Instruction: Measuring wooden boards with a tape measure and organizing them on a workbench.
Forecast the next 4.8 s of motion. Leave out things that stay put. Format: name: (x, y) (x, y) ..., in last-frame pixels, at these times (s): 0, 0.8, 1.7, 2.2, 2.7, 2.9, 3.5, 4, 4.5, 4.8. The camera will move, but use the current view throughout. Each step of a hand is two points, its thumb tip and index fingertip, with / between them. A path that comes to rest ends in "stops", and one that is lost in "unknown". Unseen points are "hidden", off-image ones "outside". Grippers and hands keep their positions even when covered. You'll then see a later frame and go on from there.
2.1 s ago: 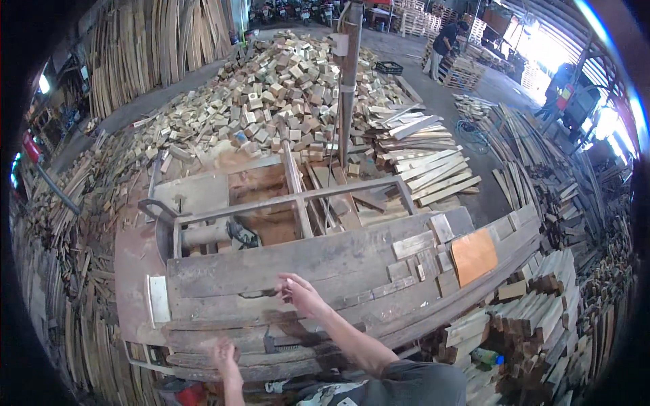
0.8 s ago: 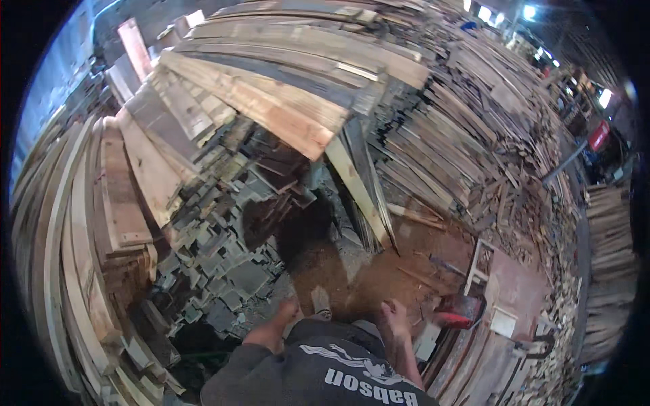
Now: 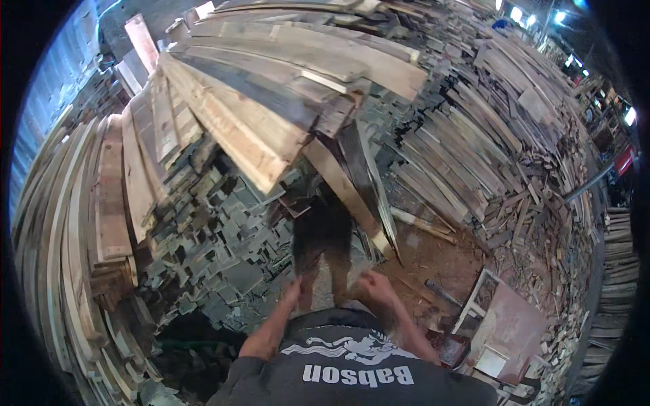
pale yellowish wooden board: (347, 195) (347, 195) (371, 188) (367, 262) (390, 304) (383, 325) (328, 355) (343, 351) (391, 310) (404, 328)
weathered gray wooden board: hidden hidden (367, 192) (370, 252) (391, 299) (382, 319) (328, 349) (346, 349) (366, 372) (379, 385)
left hand: (294, 275)/(297, 282) (317, 165)/(302, 161) (342, 147)/(335, 141) (358, 271)/(348, 248) (366, 352)/(391, 330) (370, 316)/(374, 310) (349, 317)/(335, 330) (380, 312)/(372, 328) (381, 319)/(393, 345) (392, 346)/(401, 371)
right hand: (360, 282)/(363, 276) (377, 260)/(381, 257) (380, 278)/(384, 278) (393, 263)/(370, 264) (402, 301)/(382, 302) (397, 318)/(378, 317) (335, 379)/(311, 370) (324, 383)/(323, 371) (298, 403)/(337, 400) outside

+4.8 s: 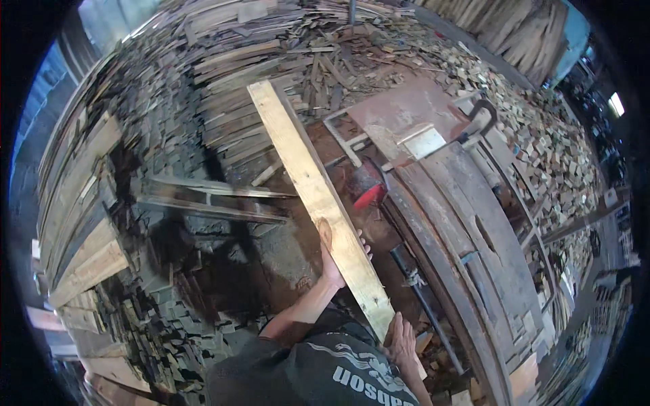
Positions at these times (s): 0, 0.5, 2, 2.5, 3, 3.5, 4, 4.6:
pale yellowish wooden board: (327, 215) (402, 233) (456, 213) (449, 217) (437, 225) (423, 225) (438, 275) (467, 275)
weathered gray wooden board: (369, 259) (403, 244) (430, 223) (426, 231) (419, 239) (415, 238) (437, 279) (456, 290)
left hand: (322, 233)/(360, 232) (395, 226)/(425, 233) (429, 217)/(438, 225) (408, 214)/(432, 223) (426, 227)/(429, 231) (417, 231)/(428, 232) (417, 216)/(434, 218) (412, 207)/(430, 208)
right hand: (378, 345)/(400, 313) (417, 352)/(448, 331) (517, 295)/(519, 300) (505, 302)/(508, 305) (494, 318)/(492, 318) (486, 318)/(483, 318) (449, 306)/(476, 281) (479, 281)/(498, 264)

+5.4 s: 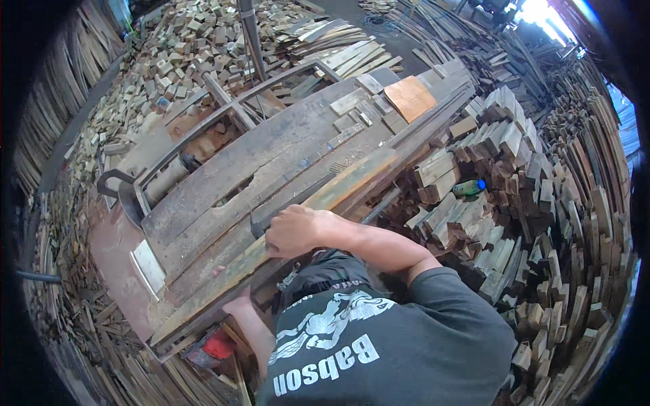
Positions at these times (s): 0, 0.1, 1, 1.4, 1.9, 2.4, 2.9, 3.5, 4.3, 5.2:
pale yellowish wooden board: (276, 231) (274, 233) (240, 221) (137, 195) (228, 140) (227, 189) (235, 180) (248, 168) (244, 171) (243, 173)
weathered gray wooden board: (282, 248) (280, 248) (246, 237) (133, 226) (233, 148) (231, 193) (238, 184) (251, 172) (247, 175) (246, 177)
left hand: (210, 288)/(211, 270) (209, 285)/(211, 269) (181, 287)/(196, 258) (71, 207)/(71, 209) (225, 168)/(222, 140) (211, 213)/(209, 201) (229, 198)/(223, 176) (231, 196)/(226, 189) (232, 196)/(223, 192) (233, 199)/(222, 194)
right hand: (276, 258)/(285, 244) (276, 255)/(282, 240) (260, 211)/(276, 196) (220, 217)/(222, 206) (340, 94)/(375, 60) (296, 146)/(290, 143) (262, 171)/(253, 164) (308, 129)/(317, 123) stops

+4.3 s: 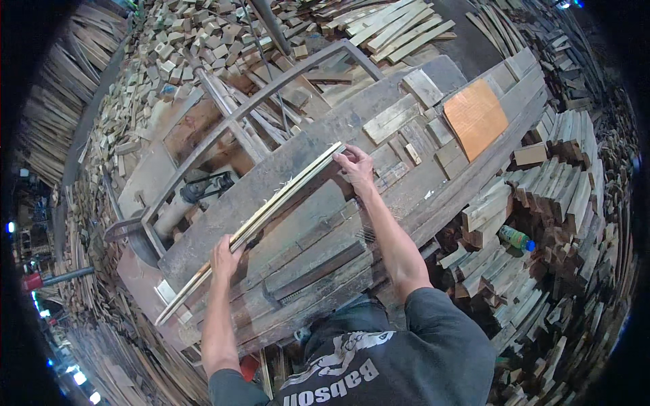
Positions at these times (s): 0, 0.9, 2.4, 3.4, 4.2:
pale yellowish wooden board: (254, 219) (252, 222) (292, 212) (278, 238) (261, 250)
weathered gray wooden board: (258, 224) (256, 227) (290, 209) (276, 235) (258, 248)
sliding wooden saw tabletop: (317, 225) (317, 225) (317, 225) (317, 225) (284, 238)
left hand: (244, 245)/(234, 239) (246, 245)/(234, 239) (273, 240)/(275, 222) (223, 259)/(223, 261) (238, 260)/(222, 256)
right hand: (335, 156)/(343, 146) (337, 156)/(343, 146) (267, 219)/(290, 212) (294, 204)/(314, 199) (315, 203)/(317, 183)

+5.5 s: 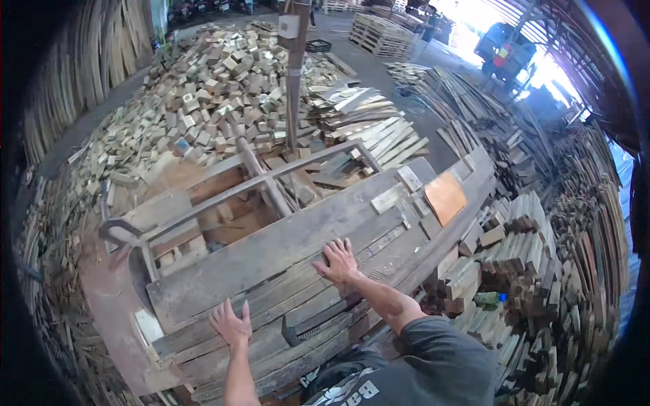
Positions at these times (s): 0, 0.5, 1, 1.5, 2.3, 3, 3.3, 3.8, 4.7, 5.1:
pale yellowish wooden board: (282, 290) (272, 291) (257, 297) stops
weathered gray wooden board: (281, 287) (271, 289) (254, 296) stops
sliding wooden saw tabletop: (310, 284) (297, 284) (280, 289) (277, 289) (275, 289) stops

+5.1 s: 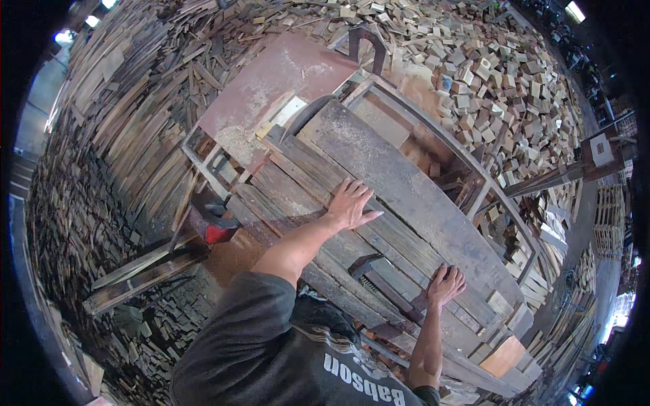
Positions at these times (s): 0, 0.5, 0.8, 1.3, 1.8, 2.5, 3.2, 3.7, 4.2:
pale yellowish wooden board: (383, 223) (383, 224) (383, 224) (383, 223) (383, 223) (378, 228) (385, 224) (382, 220) (407, 247)
weathered gray wooden board: (383, 221) (383, 222) (383, 222) (383, 221) (383, 220) (378, 225) (385, 220) (383, 217) (408, 244)
small wood offcuts: hidden hidden hidden hidden (273, 139) (276, 142) (280, 140) (276, 135) (328, 178)
left hand: (378, 215)/(370, 189) (379, 215)/(370, 188) (378, 214)/(370, 188) (378, 214)/(371, 188) (370, 207)/(365, 185) (275, 139)/(256, 128) (273, 136)/(264, 128) (279, 139)/(264, 122) (308, 174)/(300, 169)

